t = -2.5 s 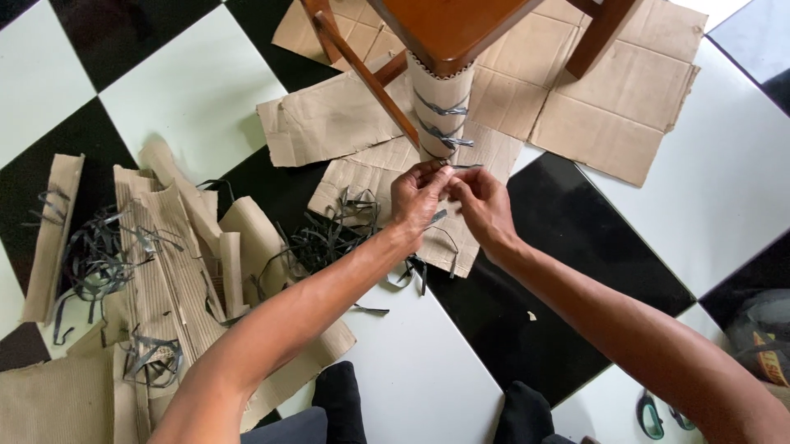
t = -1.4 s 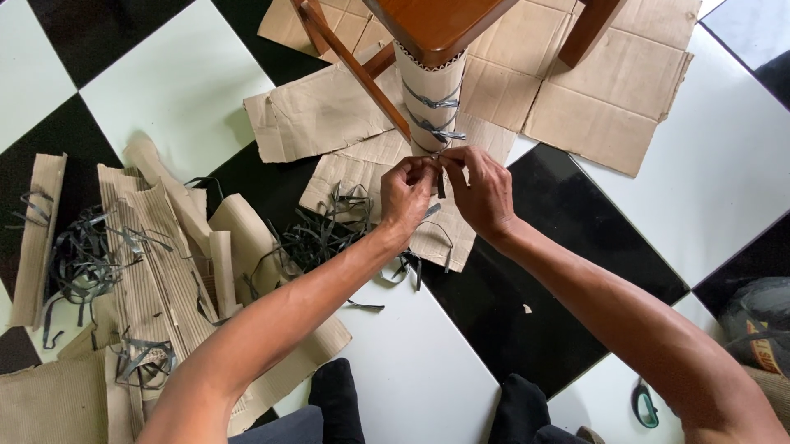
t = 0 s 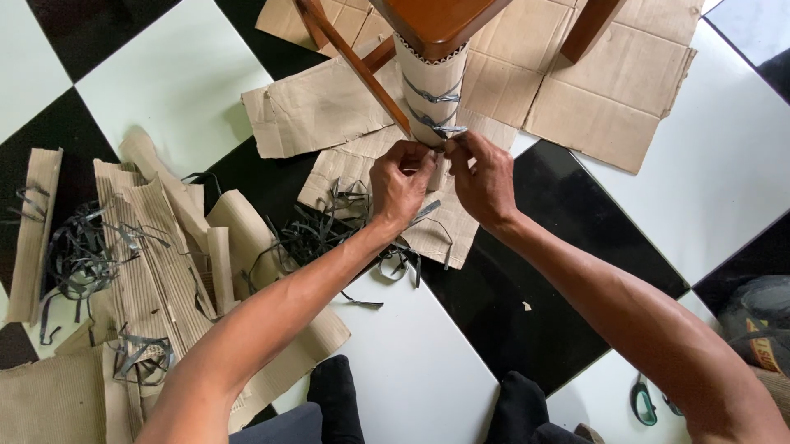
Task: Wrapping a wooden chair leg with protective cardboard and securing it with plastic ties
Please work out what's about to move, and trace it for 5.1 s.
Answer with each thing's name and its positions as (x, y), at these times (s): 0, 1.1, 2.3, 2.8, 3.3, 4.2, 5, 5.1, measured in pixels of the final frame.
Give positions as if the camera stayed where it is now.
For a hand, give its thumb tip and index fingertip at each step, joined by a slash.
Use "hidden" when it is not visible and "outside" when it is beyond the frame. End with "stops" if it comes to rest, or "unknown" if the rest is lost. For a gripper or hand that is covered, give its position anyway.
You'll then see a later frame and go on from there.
short black plastic tie: (437, 222) (426, 215) (422, 137) (424, 168) (433, 175) (430, 160) (439, 165) (441, 166)
left hand: (435, 155)/(427, 156) (407, 233)/(405, 231) (416, 120)/(424, 112) (422, 169)/(424, 173) (423, 173)/(427, 177) (426, 163)/(433, 165) (443, 166)/(439, 177) (445, 166)/(441, 179)
right hand: (451, 139)/(448, 149) (448, 236)/(443, 224) (462, 133)/(459, 129) (471, 168)/(454, 160) (447, 166)/(445, 168) (435, 171)/(435, 172) (448, 171)/(445, 175) (449, 171)/(447, 175)

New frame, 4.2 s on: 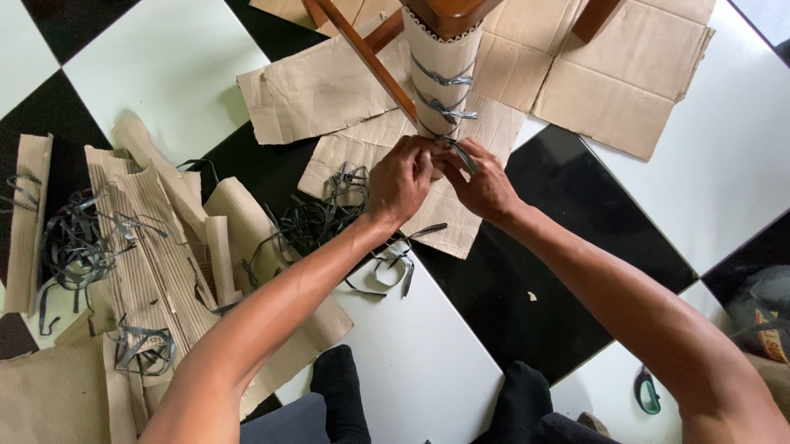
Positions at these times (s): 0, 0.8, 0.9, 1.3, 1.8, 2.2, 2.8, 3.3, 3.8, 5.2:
short black plastic tie: (433, 152) (442, 157) (444, 158) (451, 157) (445, 160) (435, 153) (439, 155) (434, 151) (434, 150) (421, 147)
left hand: (430, 155)/(437, 157) (447, 157)/(442, 168) (449, 157)/(444, 170) (452, 155)/(446, 152) (442, 155)/(437, 157) (421, 152)/(422, 156) (433, 160)/(429, 158) (425, 159)/(425, 157) (425, 155)/(423, 154) unknown
right hand: (438, 163)/(439, 164) (452, 164)/(450, 168) (454, 163)/(451, 167) (454, 164)/(456, 168) (449, 157)/(458, 161) (462, 148)/(468, 151) (459, 158)/(460, 158) (459, 146)/(460, 148) (459, 139)/(459, 136) (550, 154)/(549, 153)

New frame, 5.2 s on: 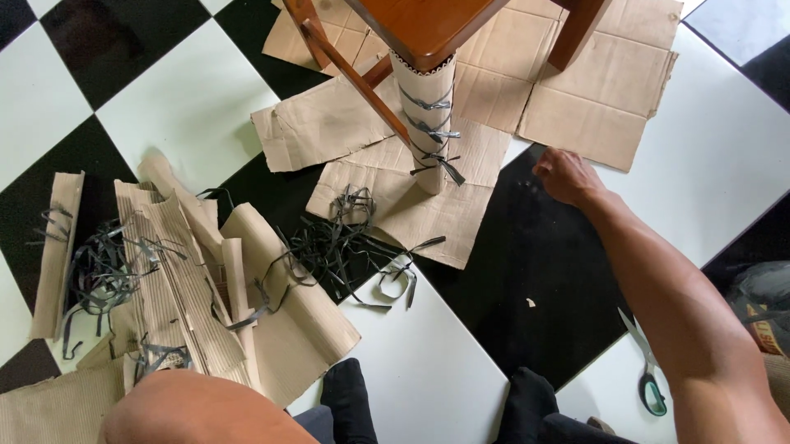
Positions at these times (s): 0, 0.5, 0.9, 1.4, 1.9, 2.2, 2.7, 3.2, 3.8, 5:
long black plastic tie: (418, 247) (418, 247) (416, 248) (423, 249) (438, 199) (402, 192) (408, 181) (407, 153) (415, 176) (418, 179)
right hand: (540, 172)/(540, 172) (497, 223)/(500, 223) (429, 246)/(426, 234) (443, 249)/(438, 243) (522, 150)/(521, 150) (448, 137)/(451, 130) (452, 163)/(458, 153) (456, 187)/(450, 170) (444, 189)/(441, 184) (442, 201)/(443, 189)

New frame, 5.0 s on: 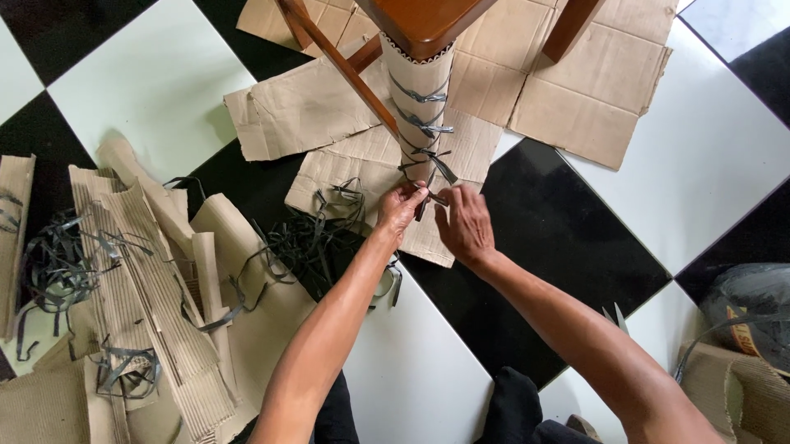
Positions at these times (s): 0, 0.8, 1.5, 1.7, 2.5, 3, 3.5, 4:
left hand: (426, 190)/(421, 184) (420, 187)/(415, 181) (419, 185)/(416, 193) (422, 188)/(420, 198) (422, 194)/(415, 201) (411, 194)/(406, 202) (400, 188)/(397, 200) (400, 185)/(399, 193)
right hand: (438, 205)/(440, 193) (427, 202)/(428, 193) (435, 184)/(433, 184) (425, 190)/(421, 194) (436, 187)/(438, 187) (445, 185)/(447, 186) (451, 174)/(449, 180) (451, 184)/(458, 182)

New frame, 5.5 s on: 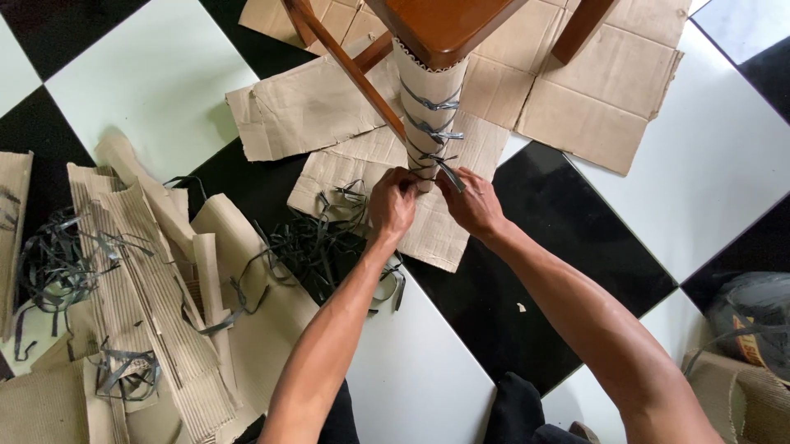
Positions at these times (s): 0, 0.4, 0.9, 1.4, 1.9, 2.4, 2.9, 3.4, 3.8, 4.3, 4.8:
left hand: (415, 181)/(413, 180) (420, 183)/(413, 186) (422, 183)/(420, 182) (424, 187)/(420, 184) (424, 190)/(419, 186) (424, 194)/(427, 192) (417, 190)/(419, 191) (423, 190)/(423, 186) (420, 188)/(420, 189) (426, 191)/(424, 188) (419, 205)/(418, 202)
right hand: (442, 183)/(443, 186) (443, 183)/(445, 184) (432, 194)/(429, 199) (433, 192)/(449, 175) (439, 188)/(440, 190) (432, 185)/(435, 185) (430, 190)/(433, 190) (431, 186)/(428, 183) (435, 186)/(432, 185) (441, 191)/(438, 193) (443, 200)/(451, 187)

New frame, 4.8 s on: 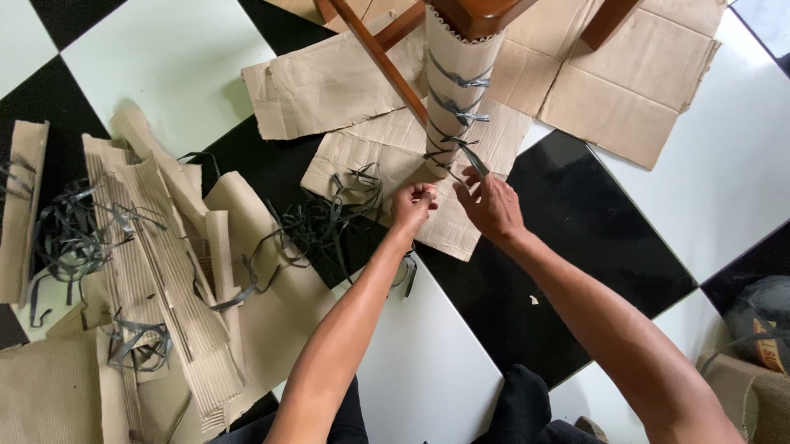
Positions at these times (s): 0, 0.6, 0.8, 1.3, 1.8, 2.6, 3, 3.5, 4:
long curled corrugated cardboard piece: (169, 257) (169, 257) (169, 257) (169, 257) (169, 257) (166, 270) (151, 268) (292, 231) (334, 194)
left hand: (432, 192)/(431, 190) (393, 199)/(387, 192) (396, 199)/(390, 187) (448, 234)/(440, 210) (434, 247)/(435, 243) (200, 274)/(191, 278) (221, 258)/(210, 265) (332, 278)/(340, 279) (347, 253)/(349, 234)
right hand: (458, 189)/(466, 175) (482, 204)/(484, 204) (481, 206)/(484, 206) (452, 220)/(460, 221) (408, 233)/(421, 224) (394, 270)/(406, 269) (375, 265)/(380, 259) (355, 281)/(351, 250) (365, 229)/(379, 204)

